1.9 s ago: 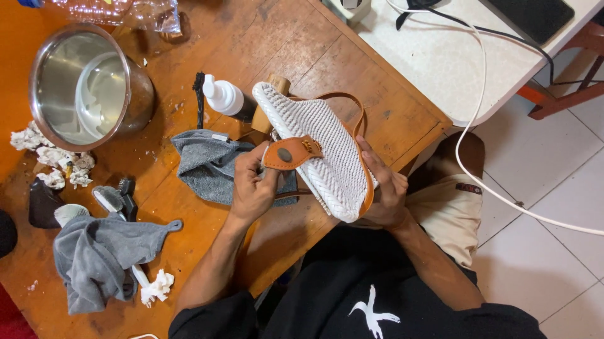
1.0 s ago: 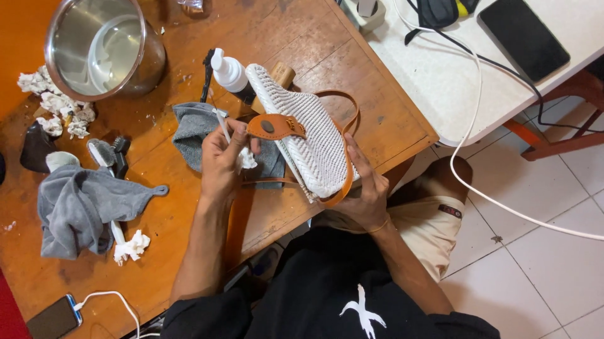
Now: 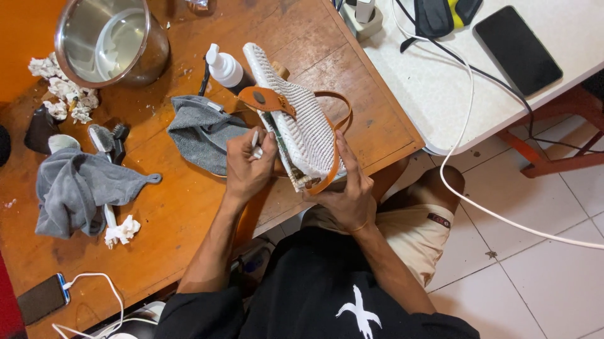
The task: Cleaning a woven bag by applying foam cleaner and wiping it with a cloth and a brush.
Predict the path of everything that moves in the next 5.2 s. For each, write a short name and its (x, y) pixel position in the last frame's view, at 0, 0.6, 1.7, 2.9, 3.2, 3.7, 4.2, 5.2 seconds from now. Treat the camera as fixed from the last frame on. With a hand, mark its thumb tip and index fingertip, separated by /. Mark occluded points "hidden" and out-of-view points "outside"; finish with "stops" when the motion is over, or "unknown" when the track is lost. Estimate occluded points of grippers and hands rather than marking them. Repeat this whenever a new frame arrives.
white woven bag with green lining: (294, 127) (292, 128) (296, 128) (321, 118) (319, 136) (324, 134) (325, 125) (321, 123)
thin white pick tool: (254, 141) (250, 130) hidden (170, 199) (146, 228) (211, 209) (226, 187) (184, 181)
crumpled white tissue: (257, 153) (257, 143) (253, 139) (193, 171) (170, 186) hidden hidden (192, 186)
left hand: (270, 133)/(262, 158) (279, 134)/(264, 148) (258, 112)/(263, 131) (158, 172)/(174, 175) (120, 212)/(149, 205) (213, 196)/(211, 193) (229, 181)/(215, 173) (186, 160)/(178, 155)
right hand: (296, 187)/(337, 140) (300, 183)/(335, 143) (301, 182)/(336, 140) (309, 183)/(353, 143) (304, 195)/(345, 157) (316, 176)/(359, 152) (312, 178)/(356, 139) (302, 184)/(347, 155)

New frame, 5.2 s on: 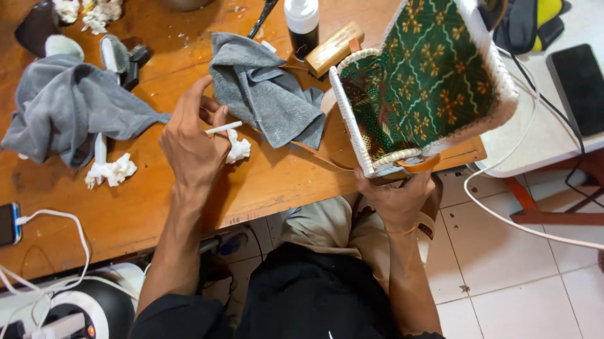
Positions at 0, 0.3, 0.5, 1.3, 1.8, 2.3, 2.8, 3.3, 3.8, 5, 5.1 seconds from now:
white woven bag with green lining: (396, 104) (394, 103) (392, 105) (397, 102) (395, 106) (393, 104) (389, 107) (386, 110) (387, 104) (409, 106) (415, 99)
thin white pick tool: (215, 130) (250, 112) (273, 116) (266, 121) (267, 119) (267, 117) (268, 117) (268, 117) (268, 116) (261, 108) (253, 102)
left hand: (226, 105)/(217, 96) (258, 96)/(256, 89) (281, 103)/(275, 97) (276, 109)/(271, 105) (279, 108)/(275, 103) (281, 107)/(276, 101) (283, 107)/(278, 100) (284, 104)/(280, 99) (286, 105)/(281, 98) (278, 111)/(269, 93) (267, 105)/(260, 88)
right hand: (353, 168)/(413, 148) (352, 167)/(405, 151) (350, 168)/(405, 149) (359, 177)/(408, 159) (357, 175)/(411, 155) (356, 175)/(404, 157) (350, 176)/(405, 157) (347, 178)/(404, 160) (349, 163)/(423, 139) (426, 166)/(436, 131) (432, 164)/(434, 127)

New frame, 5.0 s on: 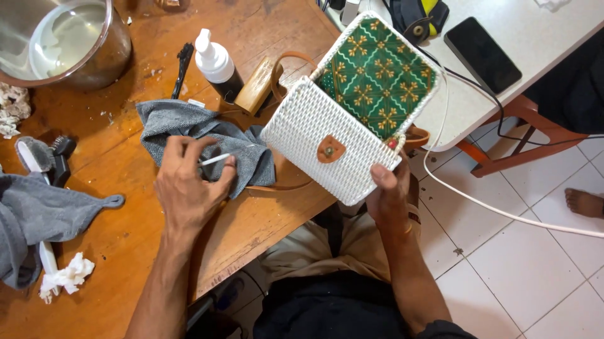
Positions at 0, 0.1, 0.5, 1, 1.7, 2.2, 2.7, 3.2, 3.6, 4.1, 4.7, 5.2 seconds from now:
white woven bag with green lining: (344, 121) (346, 115) (347, 113) (339, 128) (335, 129) (338, 129) (336, 138) (336, 137) (338, 133) stops
thin white pick tool: (210, 161) (199, 158) (185, 150) (190, 151) (181, 156) stops
left hand: (227, 160)/(212, 145) (214, 157)/(201, 143) (190, 159)/(186, 145) (218, 164)/(224, 156) (229, 166)/(234, 159) (237, 169)/(242, 163) (240, 168)/(246, 163) (242, 169)/(248, 164) (239, 167)/(245, 162) (239, 164)/(245, 159) (235, 166)/(242, 159) (176, 118)/(194, 105)
right hand: (377, 171)/(375, 135) (381, 168)/(372, 133) (374, 164)/(380, 132) (365, 174)/(388, 144) (360, 176)/(389, 143) (358, 177)/(389, 145) (352, 186)/(389, 151) (353, 186)/(392, 151) (353, 179)/(392, 145) (352, 180)/(392, 145) (355, 181)/(395, 146) (356, 178)/(391, 138)

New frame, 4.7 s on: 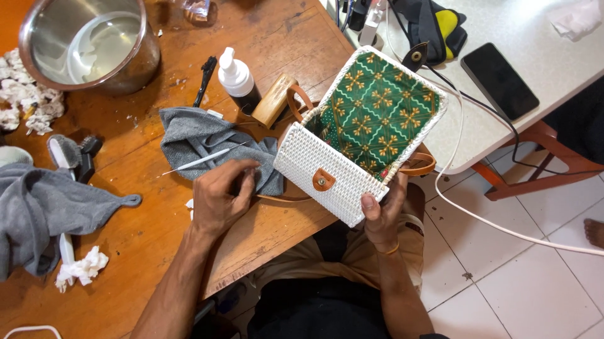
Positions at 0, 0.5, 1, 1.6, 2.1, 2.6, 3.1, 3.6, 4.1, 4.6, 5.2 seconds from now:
black foam bottle with white pump: (239, 83) (239, 83) (233, 85) (228, 105) (260, 156) (255, 154) (266, 163) (261, 167) (280, 180) (299, 196) (167, 134)
left hand: (249, 171)/(256, 165) (199, 124)/(216, 112) (257, 92)/(221, 64) (258, 111)/(212, 62) (278, 164)/(264, 124) (273, 159)/(255, 124) (278, 172)/(273, 132) (277, 171)/(266, 131) (294, 185)/(295, 152) (314, 206)/(324, 173) (176, 133)/(137, 106)
right hand: (363, 194)/(406, 162) (365, 191)/(402, 154) (371, 188)/(397, 160) (366, 190)/(401, 162) (355, 197)/(400, 161) (354, 196)/(400, 165) (352, 194)/(398, 164) (358, 198)/(400, 169) (352, 196)/(397, 165) (350, 196)/(398, 163) (355, 196)/(397, 169)

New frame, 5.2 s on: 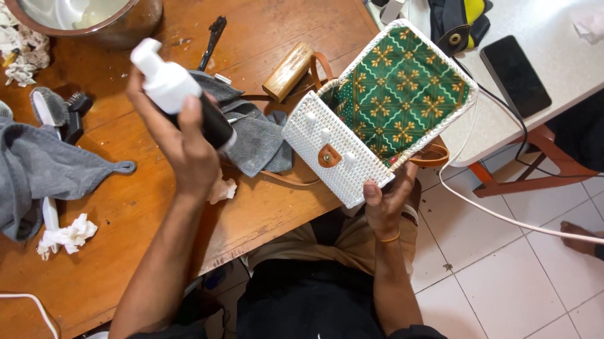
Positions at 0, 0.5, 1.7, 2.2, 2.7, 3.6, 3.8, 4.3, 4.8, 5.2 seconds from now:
white woven bag with green lining: (366, 122) (365, 122) (362, 126) (363, 127) (364, 127) (372, 131) (376, 130) (374, 127) (375, 124) (368, 123)
black foam bottle with white pump: (186, 101) (214, 81) (252, 33) stops
black toothbrush: (210, 44) (210, 44) (214, 47) outside outside (108, 11) outside outside outside (108, 15)
left hand: (196, 100)/(153, 64) (230, 87)/(176, 55) (204, 67)/(204, 67) (167, 15)/(168, 11) (94, 4)/outside (104, 18)/(85, 6) outside (80, 52)/outside (82, 62)/(87, 15) (100, 51)/(88, 3)
right hand: (368, 186)/(414, 161) (348, 190)/(379, 189) (358, 194)/(406, 165) (358, 188)/(404, 183) (355, 183)/(367, 197) (356, 190)/(399, 165) (355, 188)/(416, 185) (346, 186)/(400, 196) (349, 186)/(401, 195) (348, 187)/(377, 194)

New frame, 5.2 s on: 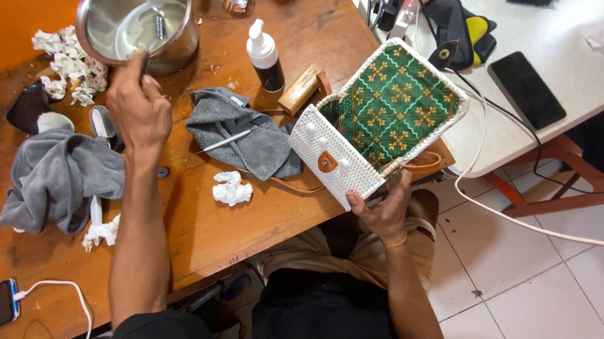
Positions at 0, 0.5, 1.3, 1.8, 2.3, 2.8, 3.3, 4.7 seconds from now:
black toothbrush: (149, 52) (186, 69) (246, 96) (255, 106) (253, 97) (267, 120) (266, 112) (291, 133)
left hand: (141, 79)/(136, 44) (106, 33)/(105, 22) (271, 108)/(272, 102) (289, 123)/(286, 117) (286, 114)/(278, 108) (297, 134)/(293, 127) (296, 127)/(288, 122) (318, 149)/(311, 143)
right hand: (349, 192)/(372, 196) (357, 191)/(387, 183) (359, 196)/(400, 164) (356, 196)/(398, 160) (354, 195)/(398, 159) (351, 193)/(391, 156) (355, 197)/(398, 167) (353, 200)/(398, 173)

